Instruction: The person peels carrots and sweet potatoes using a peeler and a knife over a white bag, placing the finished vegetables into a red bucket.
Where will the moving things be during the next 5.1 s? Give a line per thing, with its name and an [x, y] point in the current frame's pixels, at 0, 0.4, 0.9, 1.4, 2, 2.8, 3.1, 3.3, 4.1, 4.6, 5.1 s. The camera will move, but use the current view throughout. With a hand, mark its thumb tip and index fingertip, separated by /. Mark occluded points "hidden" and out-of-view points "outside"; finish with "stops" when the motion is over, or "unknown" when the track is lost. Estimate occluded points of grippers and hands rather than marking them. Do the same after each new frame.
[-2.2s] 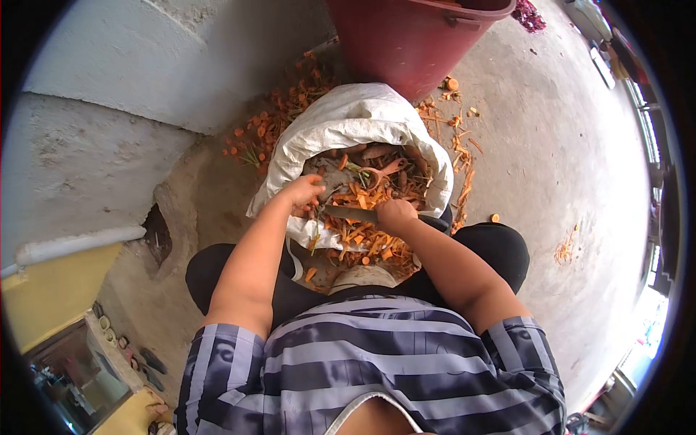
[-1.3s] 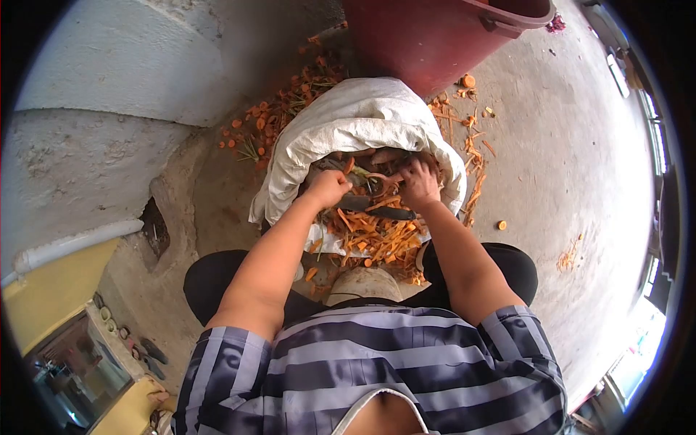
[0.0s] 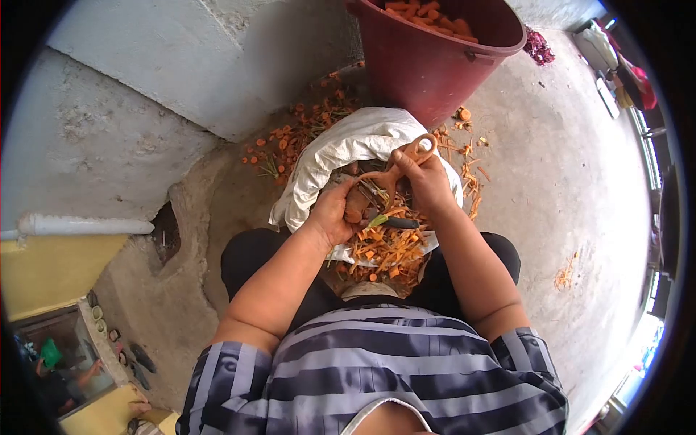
peach Y-shaped peeler: [391, 176] [385, 171] [367, 185] [383, 181] [387, 179] [384, 191] [401, 167] [401, 167] [403, 168] [395, 184] [405, 167]
short thick carrot: [355, 204] [355, 208] [345, 210] [353, 211] [357, 205] [366, 214] stops
left hand: [352, 175]/[372, 179] [351, 185]/[366, 193] [340, 173]/[360, 185] [353, 176]/[368, 188] [354, 178]/[370, 188] [362, 180]/[378, 191] [364, 182]/[380, 192] stops
right hand: [393, 158]/[396, 159] [389, 148]/[393, 151] [368, 161]/[370, 161] [385, 151]/[391, 152] [392, 148]/[397, 148] [382, 166]/[391, 163] [407, 141]/[410, 143] [407, 142]/[412, 144] [408, 144]/[413, 144] [399, 153]/[403, 155] [411, 140]/[415, 144]

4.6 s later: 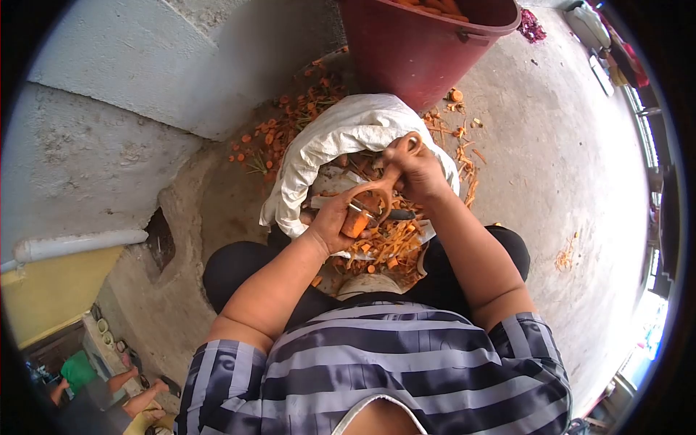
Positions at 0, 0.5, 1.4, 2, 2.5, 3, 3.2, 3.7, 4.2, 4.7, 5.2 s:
peach Y-shaped peeler: [386, 183] [397, 163] [406, 152] [386, 183] [388, 178] [400, 158] [394, 168] [400, 158] [391, 169] [391, 173] [395, 164]
right hand: [389, 149]/[393, 150] [401, 133]/[406, 137] [413, 128]/[417, 132] [384, 151]/[390, 148] [391, 143]/[394, 145] [408, 129]/[411, 135] [399, 138]/[401, 138] [408, 133]/[413, 135] [397, 139]/[402, 144] stops

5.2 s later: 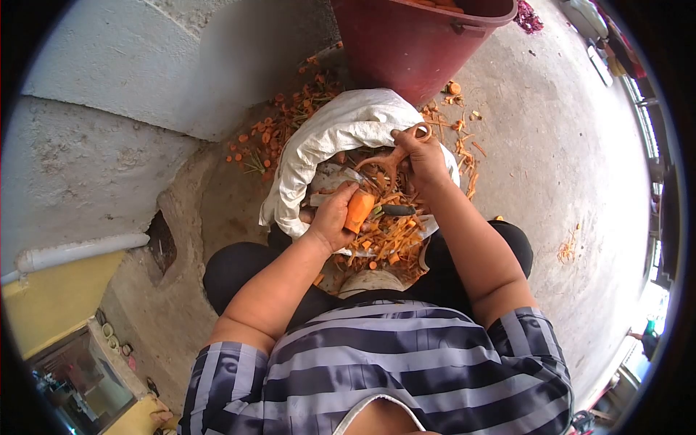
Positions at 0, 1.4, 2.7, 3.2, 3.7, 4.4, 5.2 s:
short thick carrot: [359, 210] [358, 210] [364, 204] [359, 196] [358, 194] [358, 202] [361, 199]
left hand: [353, 180]/[367, 181] [353, 183]/[372, 196] [373, 218]/[365, 198] [373, 208]/[371, 186] [373, 207]/[369, 180] [370, 206]/[371, 189] [356, 181]/[371, 186]
right hand: [393, 135]/[397, 139] [408, 121]/[413, 124] [387, 137]/[394, 138] [397, 131]/[402, 135] [393, 131]/[398, 134] [397, 128]/[401, 132] [401, 123]/[406, 130]

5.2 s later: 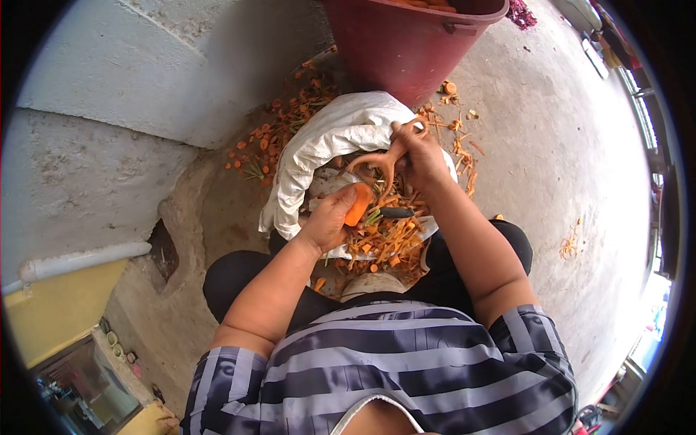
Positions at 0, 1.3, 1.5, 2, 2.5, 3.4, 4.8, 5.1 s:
large knife with black handle: [383, 211] hidden hidden [344, 218] [346, 141] [361, 127] [347, 143] [364, 125]
peach Y-shaped peeler: [388, 159] [377, 185] stops
short thick carrot: [357, 203] [318, 188] [309, 189] [298, 187] [329, 192] [366, 178] [361, 185] [354, 177]
left hand: [351, 186]/[367, 191] [303, 176]/[314, 177] [295, 179]/[308, 176] [306, 195]/[302, 185] [347, 208]/[339, 184] [371, 190]/[371, 168] [369, 203]/[373, 178] [370, 184]/[362, 178]
right hand: [394, 127]/[399, 133] [377, 209]/[382, 193] [382, 225]/[366, 207] [369, 223]/[363, 194] [372, 181]/[383, 171] [364, 194]/[391, 154] [360, 197]/[379, 177] [366, 166]/[387, 169]

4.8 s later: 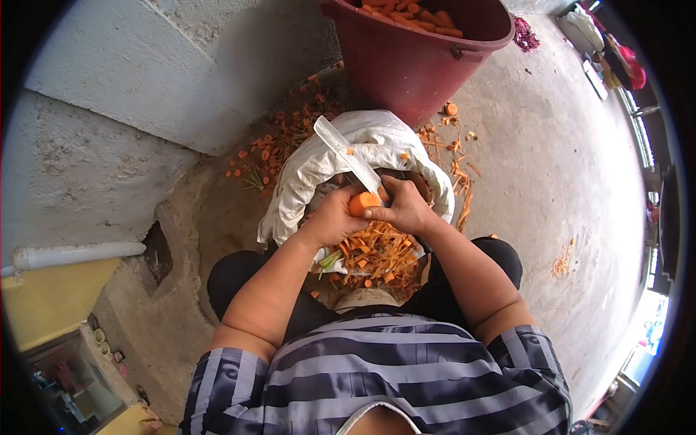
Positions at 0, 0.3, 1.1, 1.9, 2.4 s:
large knife with black handle: [356, 163] [371, 146] [346, 162] [369, 146] [346, 166]
short thick carrot: [364, 203] [357, 195] [355, 203] [363, 182] [361, 200]
left hand: [371, 221]/[376, 197] [373, 202]/[365, 196] [344, 183]/[370, 185] [359, 199]/[359, 183] [369, 213]/[370, 201]
right hand: [363, 215]/[381, 196] [370, 186]/[389, 188] [350, 221]/[384, 190] [367, 183]/[375, 186] [355, 208]/[368, 197]

